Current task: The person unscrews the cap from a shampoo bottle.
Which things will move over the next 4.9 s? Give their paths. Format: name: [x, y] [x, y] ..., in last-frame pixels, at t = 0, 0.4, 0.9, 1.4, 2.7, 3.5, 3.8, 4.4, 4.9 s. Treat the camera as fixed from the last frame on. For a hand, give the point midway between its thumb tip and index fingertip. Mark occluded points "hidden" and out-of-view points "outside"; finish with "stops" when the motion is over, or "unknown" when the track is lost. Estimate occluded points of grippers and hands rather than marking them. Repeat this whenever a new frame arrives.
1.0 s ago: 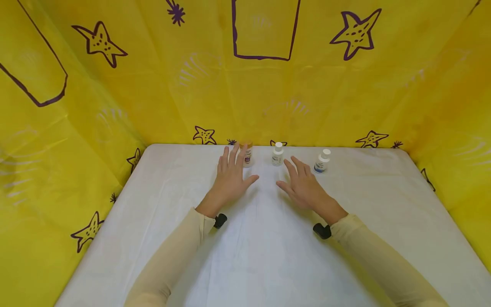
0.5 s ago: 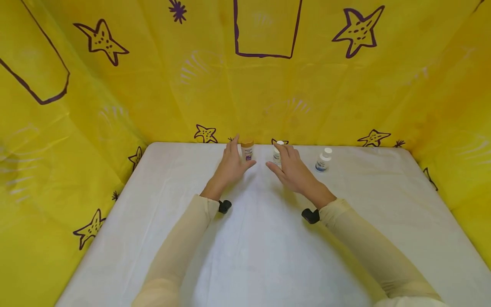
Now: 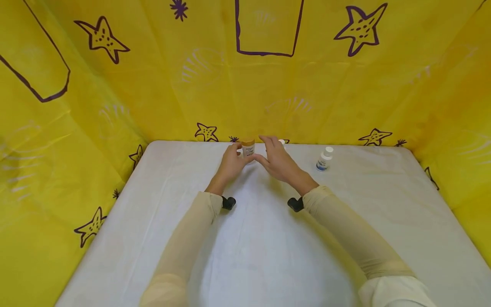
flat white shampoo bottle with purple label: [249, 153] [248, 153] [247, 154] [248, 154] [278, 164] [278, 167] [279, 169] [279, 173] [280, 168]
orange oval cap: [248, 142] [247, 141] [246, 143] [248, 144] [285, 153] [284, 158] [285, 159] [284, 161] [287, 157]
left hand: [246, 148] [244, 149] [247, 153] [250, 154] [281, 171] [279, 171] [280, 173] stops
right hand: [254, 146] [243, 141] [241, 142] [244, 145] [279, 155] [279, 160] [281, 160] [284, 160] [284, 157]

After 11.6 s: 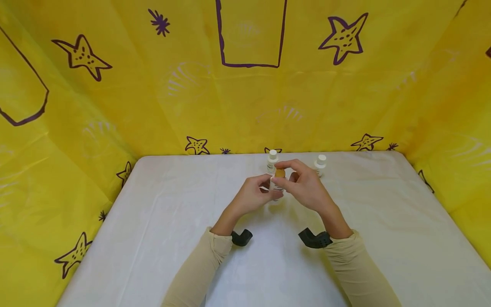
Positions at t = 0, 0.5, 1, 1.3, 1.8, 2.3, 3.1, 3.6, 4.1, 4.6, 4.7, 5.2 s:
flat white shampoo bottle with purple label: [277, 186] [275, 185] [276, 185] [276, 186] [277, 186] [276, 186] [276, 186] [275, 185] [255, 171] [226, 160] [222, 161] [212, 167]
orange oval cap: [280, 173] [279, 173] [279, 172] [280, 174] [280, 174] [281, 174] [280, 174] [278, 169] [278, 167] [256, 171] [248, 173] [233, 181]
left hand: [280, 191] [279, 191] [278, 192] [279, 192] [279, 192] [280, 193] [280, 191] [277, 191] [257, 172] [227, 159] [222, 159] [212, 164]
right hand: [272, 174] [272, 173] [273, 174] [272, 176] [272, 173] [275, 174] [274, 175] [275, 169] [275, 169] [250, 171] [243, 173] [230, 183]

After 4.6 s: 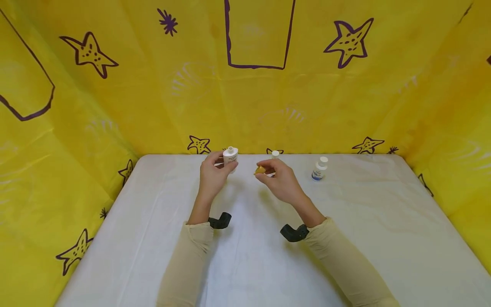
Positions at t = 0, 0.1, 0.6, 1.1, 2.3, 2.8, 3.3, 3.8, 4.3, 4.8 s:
flat white shampoo bottle with purple label: [230, 159] [226, 160] [215, 166] stops
orange oval cap: [260, 171] [252, 173] [236, 180] [235, 187] stops
left hand: [231, 158] [226, 158] [215, 164] [214, 166] [221, 146] [256, 146] [271, 151] [273, 154] [276, 161] [280, 159]
right hand: [254, 171] [247, 173] [233, 183] [233, 189] [267, 178] [276, 158] [280, 150] [277, 149] [272, 152] [277, 148]

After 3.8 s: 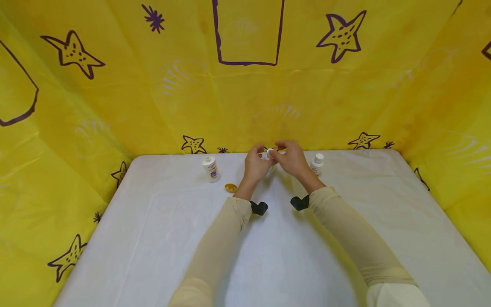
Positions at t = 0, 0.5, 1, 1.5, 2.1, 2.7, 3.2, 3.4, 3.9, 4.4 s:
round white bottle: [271, 165] [270, 160] [272, 157] [275, 162] [278, 171] stops
white round cap: [271, 152] [271, 152] [275, 149] [280, 152] [283, 159] [283, 164] stops
left hand: [268, 152] [271, 159] [275, 157] [281, 161] [284, 173] [283, 178] [283, 180] [284, 182] [282, 184] [282, 180]
right hand: [271, 147] [267, 151] [272, 147] [272, 151] [276, 160] [275, 165] [275, 169] [276, 171] [275, 170] [278, 165]

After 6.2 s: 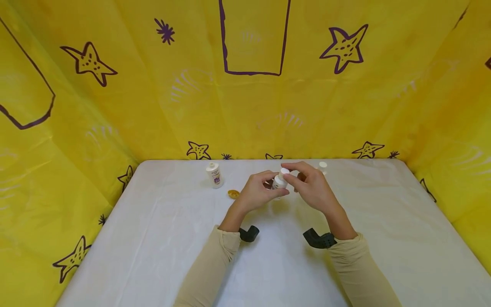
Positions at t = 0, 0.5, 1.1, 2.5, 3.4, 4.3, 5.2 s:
round white bottle: [279, 182] [280, 183] [280, 180] [283, 184] [284, 185] [284, 185] [265, 167]
left hand: [285, 188] [287, 189] [285, 185] [289, 190] [289, 190] [289, 191] [267, 166]

